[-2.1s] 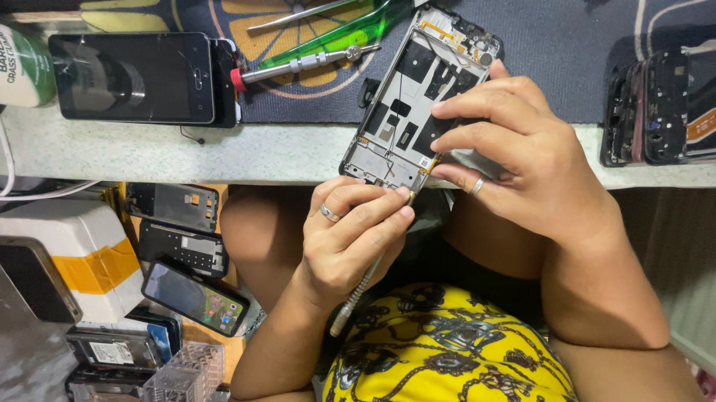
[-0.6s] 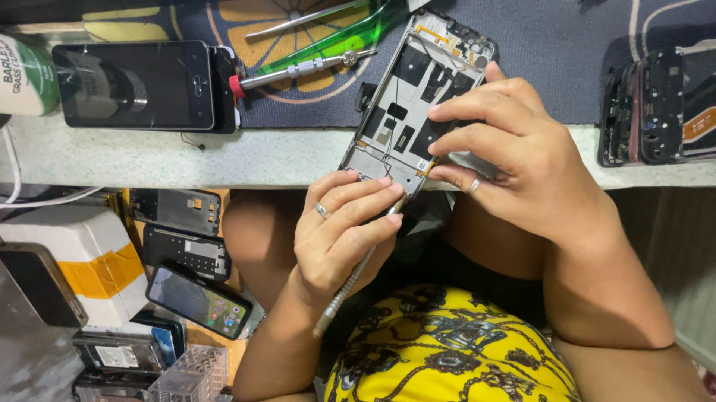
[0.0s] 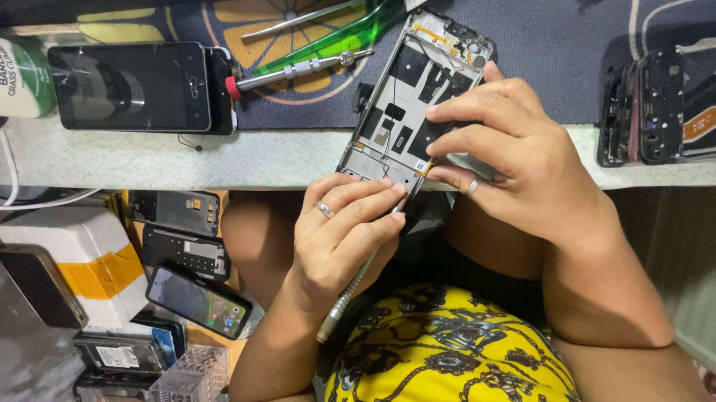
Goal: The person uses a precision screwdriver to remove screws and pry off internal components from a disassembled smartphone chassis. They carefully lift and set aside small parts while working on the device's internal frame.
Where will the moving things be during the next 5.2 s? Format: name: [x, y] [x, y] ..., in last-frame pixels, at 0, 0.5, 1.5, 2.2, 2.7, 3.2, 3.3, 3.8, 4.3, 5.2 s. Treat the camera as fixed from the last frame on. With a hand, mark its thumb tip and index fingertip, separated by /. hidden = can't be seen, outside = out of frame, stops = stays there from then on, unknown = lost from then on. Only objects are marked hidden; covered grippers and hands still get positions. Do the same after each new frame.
silver metal precision tool: [365, 267] [364, 267] [363, 269] [362, 269] [363, 269] [371, 270] [374, 267] [365, 266] [381, 262] [394, 267]
left hand: [398, 220]/[395, 216] [399, 220]/[394, 215] [402, 218]/[394, 216] [402, 222]/[394, 221] [402, 221]/[394, 220] [403, 222]/[398, 216] [403, 227]/[400, 218] [400, 218]/[395, 215] [404, 227]/[397, 226] [413, 223]/[400, 225]

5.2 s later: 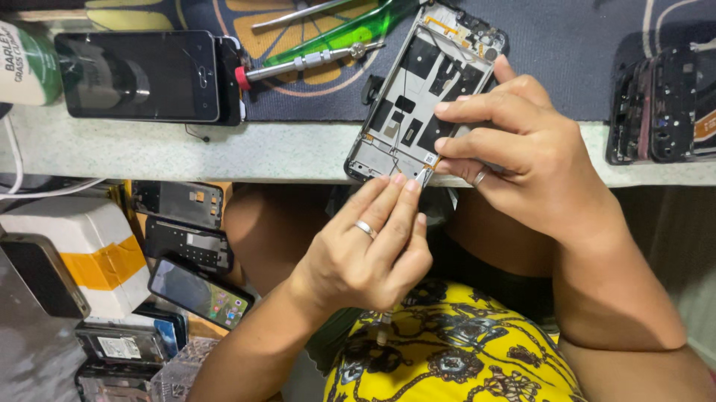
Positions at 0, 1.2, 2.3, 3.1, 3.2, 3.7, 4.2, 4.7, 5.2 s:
left hand: [419, 218]/[407, 221] [411, 213]/[414, 204] [416, 219]/[419, 207] stops
right hand: [448, 166]/[445, 146] [447, 166]/[447, 147] [447, 166]/[448, 145] [446, 167]/[450, 145] [446, 168]/[450, 146] [453, 168]/[448, 145] [466, 167]/[450, 152] [459, 168]/[452, 152] [455, 164]/[453, 147]

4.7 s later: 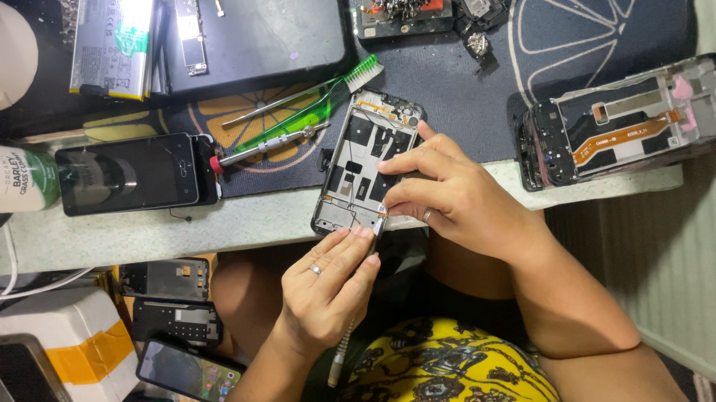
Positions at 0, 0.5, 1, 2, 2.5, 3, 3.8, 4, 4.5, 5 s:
silver metal precision tool: [357, 306] [354, 305] [352, 304] [342, 297] [344, 299] [355, 300] [349, 301] [350, 301] [345, 301] [359, 303]
left hand: [369, 259]/[372, 253] [368, 261]/[369, 254] [365, 258]/[367, 251] [370, 243]/[365, 246] [368, 244]/[368, 249] [368, 256]/[371, 247] [365, 257]/[366, 252] [366, 255]/[366, 251] [364, 252]/[362, 249] [372, 262]/[369, 253]

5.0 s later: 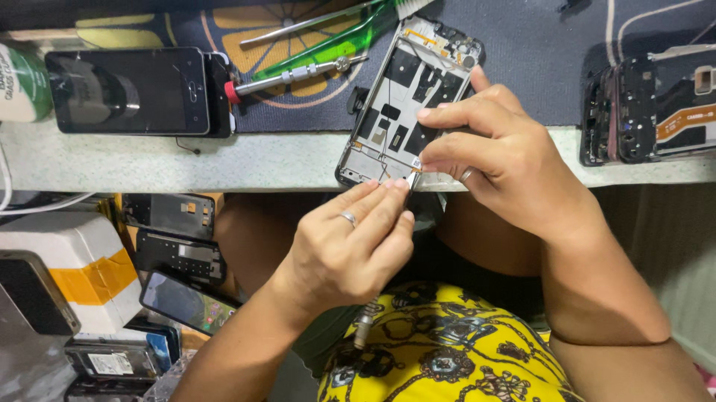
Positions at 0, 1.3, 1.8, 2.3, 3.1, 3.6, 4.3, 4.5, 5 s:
silver metal precision tool: [385, 264] [372, 257] [376, 255] [370, 258] [368, 257] stops
open silver and black smartphone chassis: [408, 107] [408, 109] [419, 110] [428, 112] [427, 111] [425, 112] [424, 110] [422, 110] [418, 108]
right hand: [438, 166]/[429, 155] [436, 157]/[428, 150] [450, 167]/[425, 157] [452, 187]/[435, 167] [453, 195]/[438, 172] [447, 193]/[434, 169] [442, 185]/[421, 161] [441, 178]/[419, 158] [432, 175]/[418, 159]

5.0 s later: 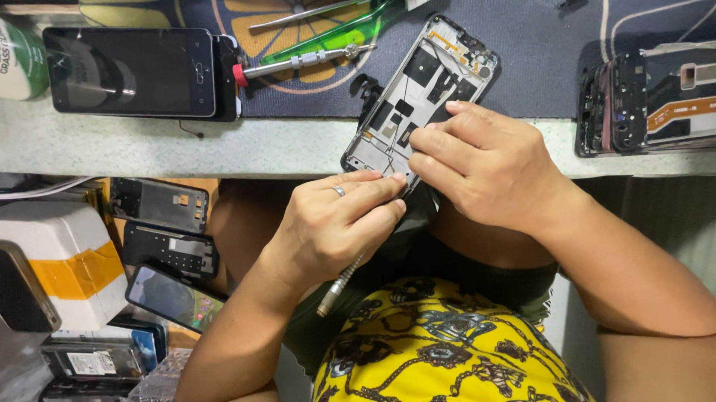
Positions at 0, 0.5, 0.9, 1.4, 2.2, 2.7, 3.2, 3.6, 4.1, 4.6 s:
silver metal precision tool: [364, 250] [365, 246] [364, 247] [361, 242] [333, 168] outside outside outside outside outside
open silver and black smartphone chassis: [420, 104] [422, 100] [424, 98] [422, 95] [452, 71] [457, 119] stops
tiny orange flex component: hidden hidden hidden hidden [539, 33] outside outside outside outside outside
left hand: [398, 212]/[395, 205] [397, 208]/[392, 203] [396, 209]/[394, 203] [397, 200]/[392, 201] [412, 112]/[415, 115] outside outside outside outside outside
right hand: [432, 171]/[419, 155] [421, 166]/[418, 154] [424, 168]/[420, 155] [429, 154]/[422, 145] outside outside outside outside outside outside

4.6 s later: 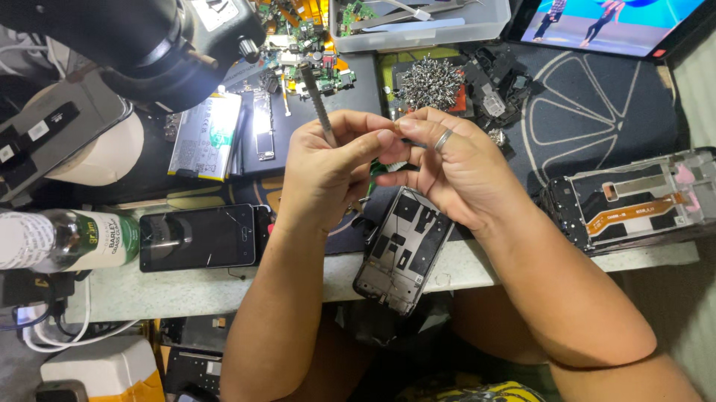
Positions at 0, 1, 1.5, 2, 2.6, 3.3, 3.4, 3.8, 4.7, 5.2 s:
right hand: [411, 123]/[404, 128] [411, 123]/[402, 127] [408, 124]/[404, 124] [402, 127]/[401, 126] [395, 132]/[398, 129] [396, 130]/[398, 127] [395, 131]/[398, 127] [401, 124]/[402, 121] stops

